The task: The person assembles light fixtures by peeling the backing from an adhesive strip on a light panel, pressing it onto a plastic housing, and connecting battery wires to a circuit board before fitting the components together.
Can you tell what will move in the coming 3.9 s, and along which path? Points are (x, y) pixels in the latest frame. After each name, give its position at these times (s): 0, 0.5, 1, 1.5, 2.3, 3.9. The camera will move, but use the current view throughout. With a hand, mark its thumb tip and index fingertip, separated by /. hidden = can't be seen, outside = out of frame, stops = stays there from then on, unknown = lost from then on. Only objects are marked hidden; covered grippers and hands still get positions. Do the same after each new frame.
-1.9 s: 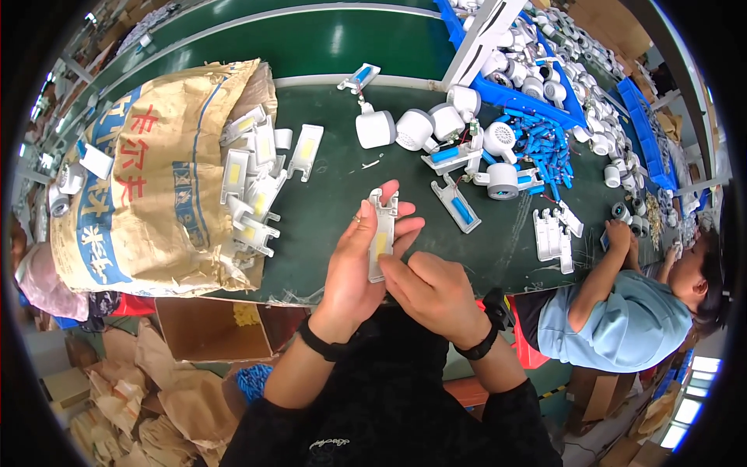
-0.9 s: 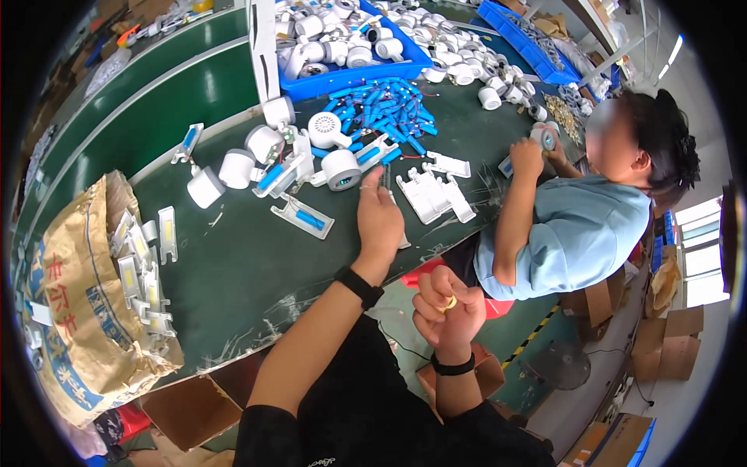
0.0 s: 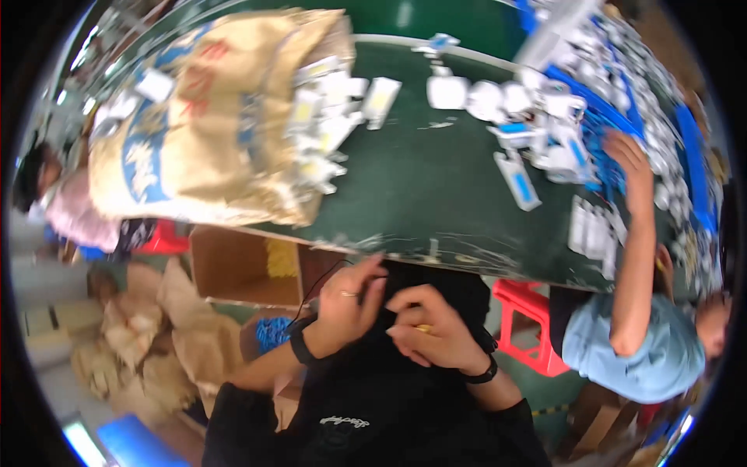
white plastic housing: (381, 102) (381, 102) (381, 102) (392, 119) (433, 187) (554, 224)
yellow adhesive backing strip: (381, 102) (381, 102) (381, 102) (397, 131) (429, 191) hidden
left hand: (376, 281)/(376, 254) (273, 337)/(263, 328) (251, 277)/(248, 269) (368, 231)/(370, 206) (412, 150)/(433, 137) (362, 274)/(376, 260)
right hand: (395, 328)/(393, 312) (274, 238)/(274, 253) (300, 275)/(283, 266) (416, 134)/(407, 114) (447, 221)/(443, 200) (499, 251)/(511, 241)

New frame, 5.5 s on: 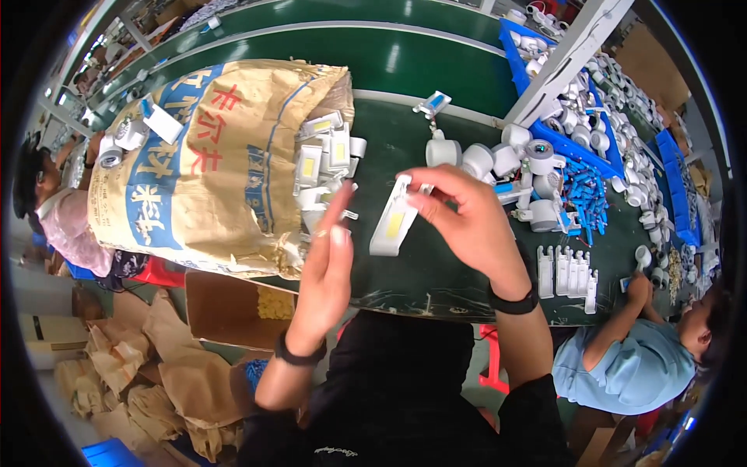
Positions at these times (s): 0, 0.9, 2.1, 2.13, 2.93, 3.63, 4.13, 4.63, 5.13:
white plastic housing: (394, 217) (442, 249) (530, 274) stops
white plastic housing: (327, 229) (327, 229) (327, 229) (327, 229) (324, 229) (428, 265) (431, 267) (430, 257) (459, 244)
yellow adhesive backing strip: (394, 224) (438, 258) (522, 323) (506, 323) hidden hidden hidden hidden hidden
yellow adhesive backing strip: hidden (324, 226) (324, 226) (324, 226) (322, 229) (423, 272) (426, 272) (424, 264) (482, 250)
left hand: (346, 236)/(359, 207) (427, 224)/(443, 212) (508, 292)/(513, 268) (502, 305)/(510, 281) (271, 313)/(267, 288) (402, 244)/(446, 248) (404, 248)/(437, 235) (407, 236)/(444, 244) (438, 252)/(452, 232)
right hand: (415, 194)/(411, 171) (447, 284)/(446, 271) (521, 334)/(528, 327) (510, 335)/(516, 326) (329, 243)/(352, 217) (470, 281)/(465, 259) (434, 297)/(434, 286) (425, 289)/(427, 283) (455, 277)/(460, 270)

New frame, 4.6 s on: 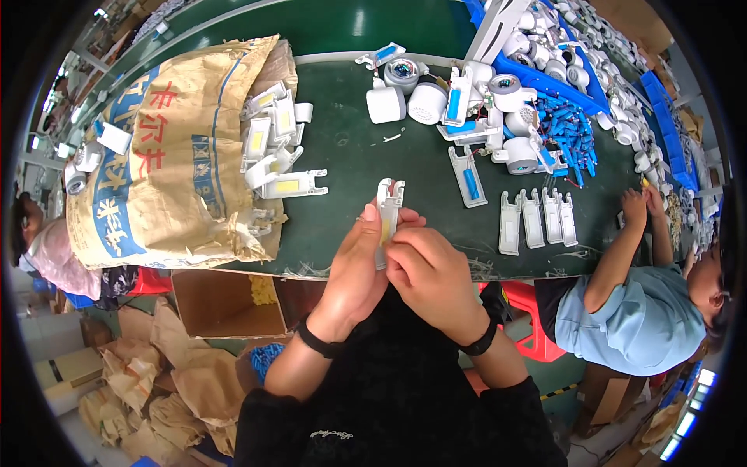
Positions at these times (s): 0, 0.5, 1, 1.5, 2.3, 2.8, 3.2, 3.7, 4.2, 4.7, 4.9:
white plastic housing: (386, 222) (419, 202) (428, 215) (492, 225) (560, 217) stops
yellow adhesive backing strip: (385, 231) (449, 208) (508, 186) (571, 266) (580, 290) (567, 271) (559, 269) hidden hidden hidden hidden
round white head with wired battery housing: (385, 104) (385, 104) (385, 104) (385, 104) (385, 104) (385, 104) (385, 104) (385, 104) (361, 133) (359, 72) (333, 44)
left hand: (363, 202)/(409, 206) (396, 216)/(416, 192) (412, 194)/(417, 199) (481, 215)/(469, 214) (475, 255)/(482, 198) (502, 267)/(496, 225) (546, 249)/(542, 219) (238, 301)/(234, 285) (294, 345)/(296, 300) (378, 82)/(372, 48) (343, 29)/(340, 37)
right hand: (393, 258)/(392, 251) (420, 241)/(423, 233) (514, 196)/(520, 191) (572, 278)/(578, 276) (577, 303)/(583, 301) (566, 283)/(570, 279) (557, 283)/(560, 280) (401, 185)/(402, 146) (360, 157)/(358, 120) (389, 59)/(371, 80) (372, 68)/(377, 67)

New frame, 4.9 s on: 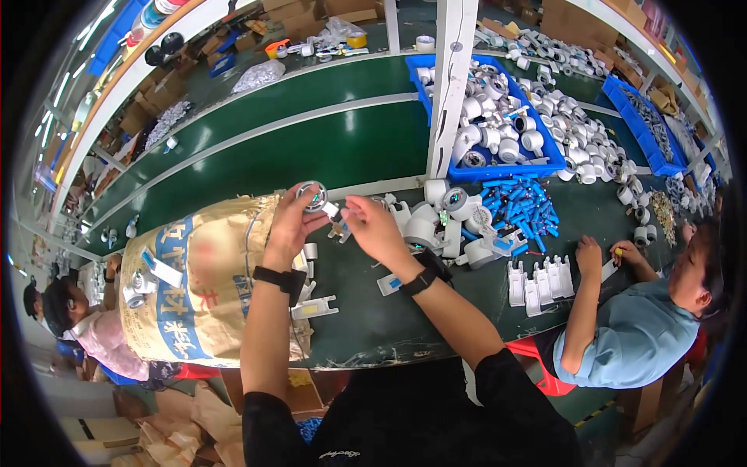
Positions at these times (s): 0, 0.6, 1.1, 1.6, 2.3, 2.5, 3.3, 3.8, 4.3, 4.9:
round white head with wired battery housing: (310, 196) (301, 187) (284, 190) (293, 178) (304, 186) (304, 188) (283, 147) (308, 142) (291, 138) (291, 138)
round white head with wired battery housing: (455, 201) (455, 201) (455, 201) (455, 201) (455, 201) (455, 201) (455, 201) (455, 201) (491, 187) (420, 173)
left hand: (313, 185)/(315, 185) (285, 172)/(306, 182) (262, 179)/(275, 181) (274, 160)/(290, 168) (286, 168)/(303, 174) (285, 172)/(302, 177) (259, 134)/(278, 138) (301, 127)/(308, 143) (412, 155)/(403, 148) (438, 174)/(431, 169)
right hand: (342, 214)/(347, 206) (327, 225)/(333, 208) (308, 229)/(311, 225) (311, 224)/(315, 224) (321, 235)/(321, 226) (322, 237)/(323, 227) (328, 230)/(337, 200) (471, 224)/(479, 192) (481, 201)/(494, 182) (458, 224)/(478, 206)

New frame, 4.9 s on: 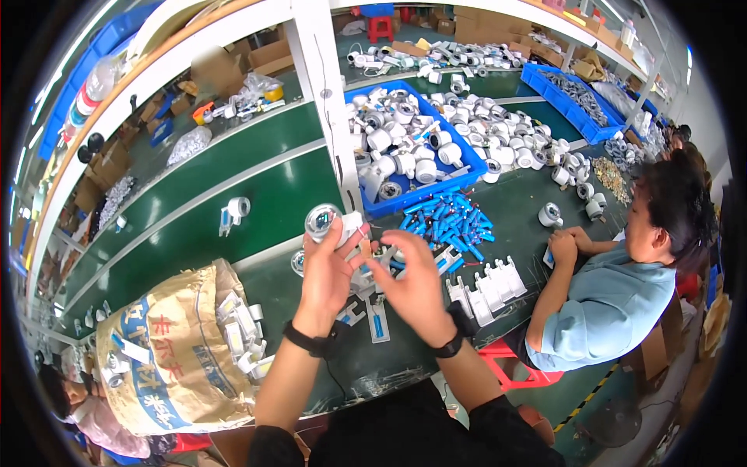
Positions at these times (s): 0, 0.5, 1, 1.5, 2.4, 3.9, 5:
round white head with wired battery housing: (323, 223) (313, 231) (247, 175) (238, 192) (233, 212) (203, 228) (203, 228)
round white head with wired battery housing: (346, 276) (346, 276) (346, 276) (346, 276) (346, 276) (290, 283) (263, 254)
left hand: (340, 220)/(338, 215) (337, 235)/(307, 222) (265, 177)/(254, 169) (255, 194)/(241, 187) (261, 217)/(242, 210) (303, 283)/(294, 270) (289, 260)/(255, 237)
right hand: (373, 262)/(387, 240) (354, 256)/(357, 244) (298, 196)/(297, 186) (275, 200)/(277, 201) (307, 234)/(307, 228) (343, 288)/(353, 253) (301, 291)/(307, 282)

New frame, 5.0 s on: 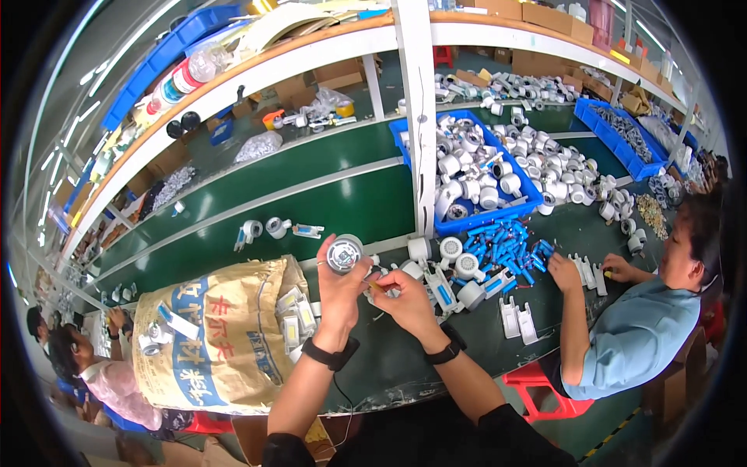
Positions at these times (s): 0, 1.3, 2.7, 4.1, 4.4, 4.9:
round white head with wired battery housing: (343, 253) (332, 178) (283, 210) stops
round white head with wired battery housing: (364, 256) (364, 256) (330, 239) (311, 196) (317, 184) (321, 195)
left hand: (368, 262)/(336, 237) (349, 181)/(333, 173) (347, 240)/(333, 237) (331, 199)/(315, 193) (335, 189)/(322, 185) (336, 199)/(327, 204)
right hand: (371, 292)/(378, 286) (354, 206)/(361, 199) (361, 272)/(370, 248) (349, 217)/(351, 216) (349, 204)/(350, 203) (351, 215)/(351, 215)

